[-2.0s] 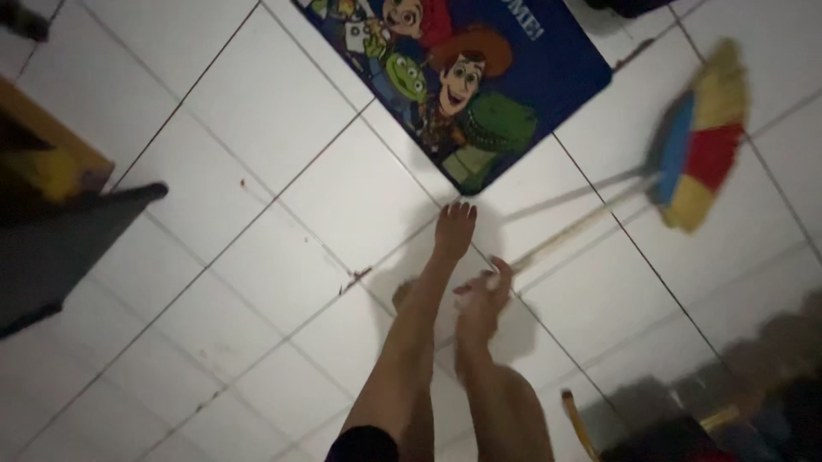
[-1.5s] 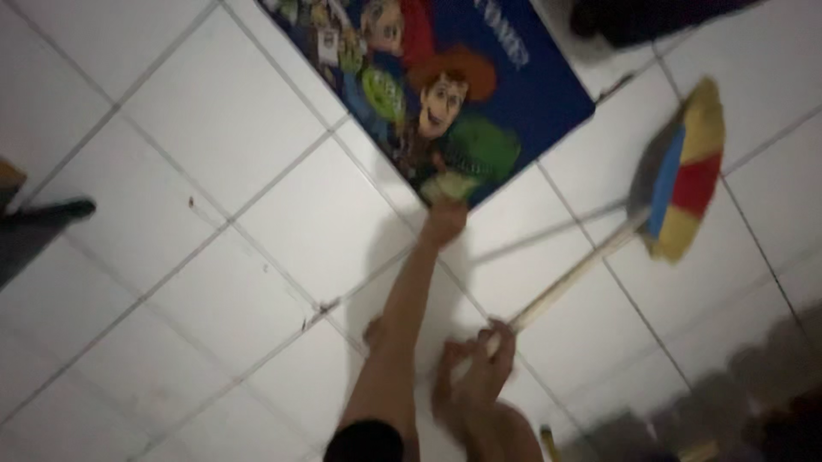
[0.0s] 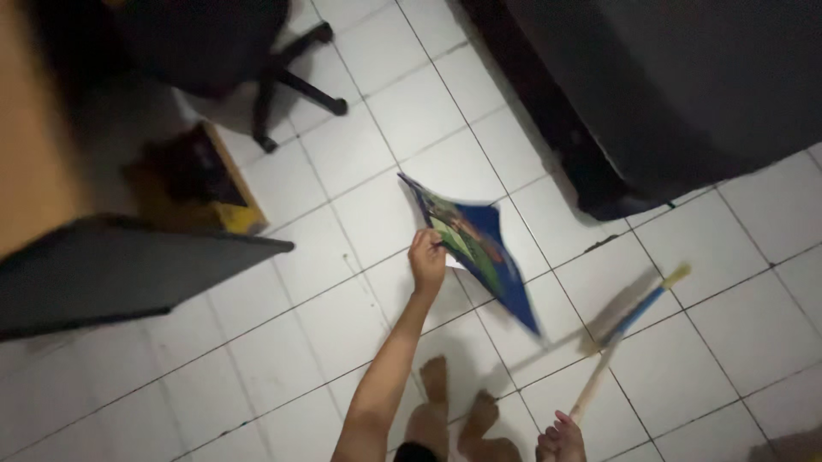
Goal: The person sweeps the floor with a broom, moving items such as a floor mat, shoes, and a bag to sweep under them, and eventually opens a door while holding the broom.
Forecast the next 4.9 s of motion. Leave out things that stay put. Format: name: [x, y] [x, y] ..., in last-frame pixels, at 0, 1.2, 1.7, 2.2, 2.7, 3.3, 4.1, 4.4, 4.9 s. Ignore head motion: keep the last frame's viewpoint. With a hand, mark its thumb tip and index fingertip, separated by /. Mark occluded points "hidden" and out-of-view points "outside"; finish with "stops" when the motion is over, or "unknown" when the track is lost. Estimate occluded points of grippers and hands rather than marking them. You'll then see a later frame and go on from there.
blue Toy Story floor mat: [478, 250] [339, 419] [308, 416] [315, 302] [285, 344] [292, 351] [267, 372] [273, 394] [258, 394]
broom with red and yellow bristles: [608, 353] [378, 200] [400, 280] [418, 359] [399, 387] [366, 408] [329, 452] outside outside
left hand: [438, 245]/[440, 235] [365, 430]/[334, 357] [289, 353]/[286, 353] [298, 258]/[294, 245] [311, 268]/[307, 251] [274, 308]/[274, 287] [252, 298]/[248, 303] [233, 316]/[229, 294] [207, 322]/[212, 306]
right hand: [558, 401]/[554, 393] [379, 350]/[385, 370] [472, 446]/[499, 381] outside outside outside outside outside outside

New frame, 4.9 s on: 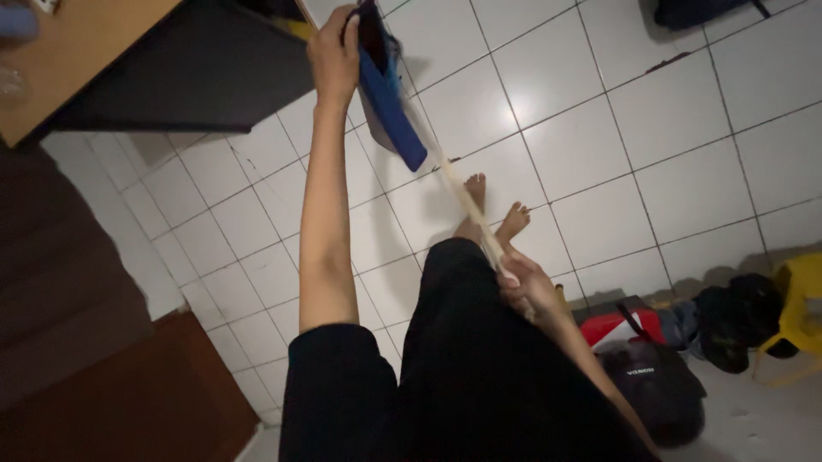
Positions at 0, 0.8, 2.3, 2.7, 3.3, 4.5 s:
blue Toy Story floor mat: [383, 87] [390, 91] hidden hidden [355, 72] [375, 74]
broom with red and yellow bristles: [439, 157] [483, 119] [530, 150] [494, 147] [487, 146] [503, 117]
left hand: [351, 20]/[351, 11] [319, 20]/[316, 10] unknown
right hand: [507, 256]/[494, 255] [552, 286]/[547, 258] [602, 339]/[601, 326] [600, 357]/[593, 349] [569, 312]/[568, 304] [548, 236]/[555, 225]

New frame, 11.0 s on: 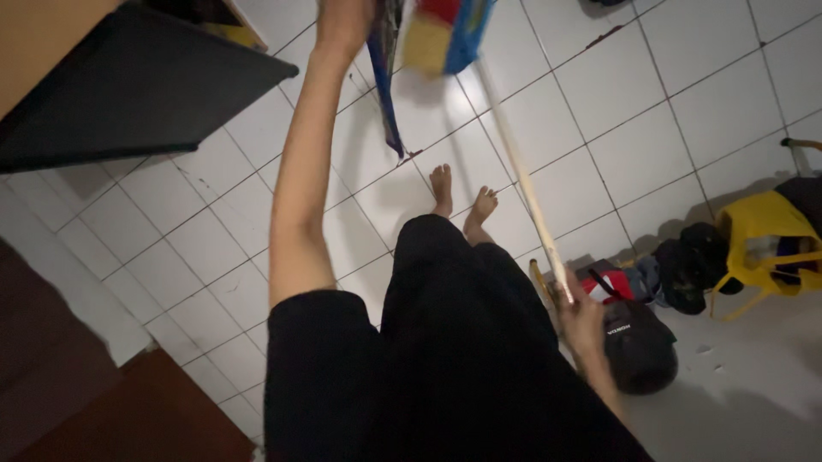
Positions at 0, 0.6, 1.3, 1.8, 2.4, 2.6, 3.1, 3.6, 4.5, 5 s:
blue Toy Story floor mat: hidden [364, 81] [304, 132] [327, 125] [348, 119] [349, 134] [298, 104] [335, 103] [401, 101] [405, 88]
broom with red and yellow bristles: [493, 103] [611, 60] [407, 152] [458, 100] [508, 103] [548, 101] [443, 151] [417, 168] [496, 90] [513, 82]
right hand: [560, 287]/[571, 269] [675, 272]/[685, 254] [569, 270]/[565, 255] [559, 268]/[558, 255] [595, 269]/[597, 253] [649, 303]/[643, 294] [578, 254]/[574, 240] [622, 273]/[616, 263] [627, 217]/[627, 197] [651, 315]/[651, 289]

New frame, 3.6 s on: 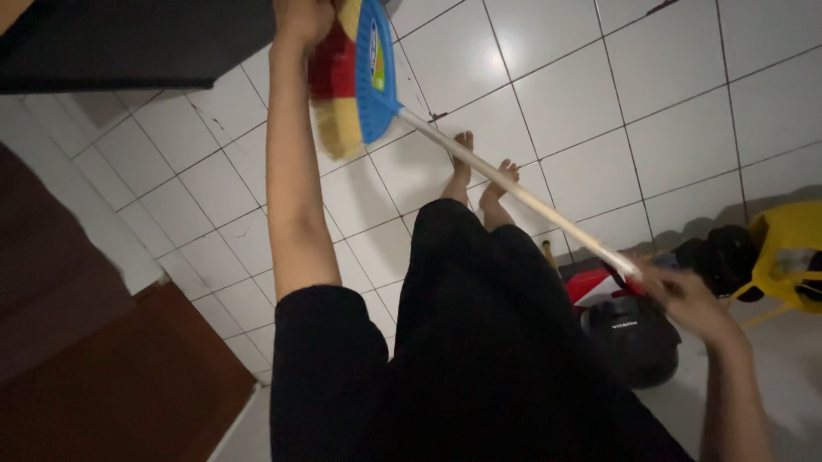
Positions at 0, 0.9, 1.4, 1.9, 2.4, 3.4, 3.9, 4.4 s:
blue Toy Story floor mat: [355, 53] [429, 58] [435, 43] [409, 53] [420, 58] [416, 73] [410, 38] [379, 62]
broom with red and yellow bristles: [437, 136] [538, 57] [559, 50] [575, 62] [491, 56] [452, 81] [544, 5] [519, 46]
left hand: outside [408, 48]/[436, 11] [402, 6]/outside outside [421, 4]/outside [404, 33]/outside [364, 20]/outside [363, 40]/[370, 40]
right hand: [642, 277]/[637, 265] [661, 220]/[665, 197] [667, 329]/[672, 301] [697, 285]/[706, 258] [658, 263]/[658, 212] [578, 231]/[568, 184] [626, 100]/[631, 114] [722, 158]/[732, 145]

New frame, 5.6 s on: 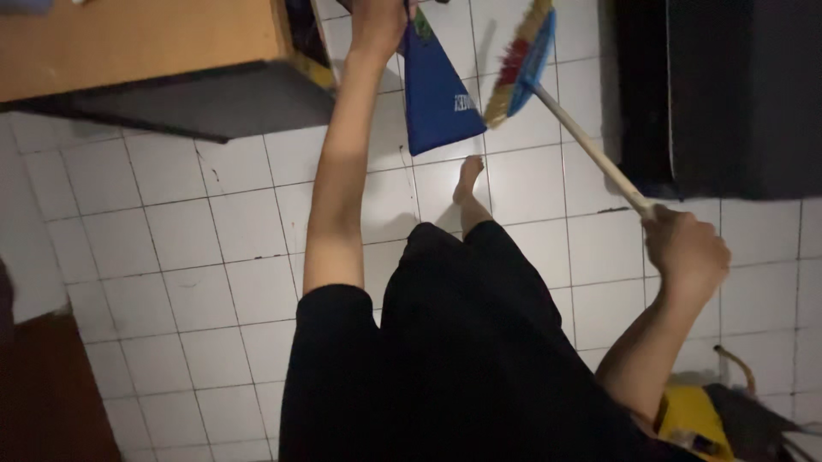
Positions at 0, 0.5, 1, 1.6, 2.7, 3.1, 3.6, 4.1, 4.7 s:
broom with red and yellow bristles: [560, 114] [569, 38] [566, 23] [559, 134] [526, 202] [566, 216] [472, 228] [547, 227] [476, 274]
right hand: [647, 218]/[655, 207] [644, 80]/[648, 94] [599, 102]/[603, 110] [579, 213]/[578, 210] [557, 281]/[563, 273] [567, 283]/[574, 277] [508, 291]/[511, 284] [541, 273]/[546, 270] [491, 355]/[497, 339]

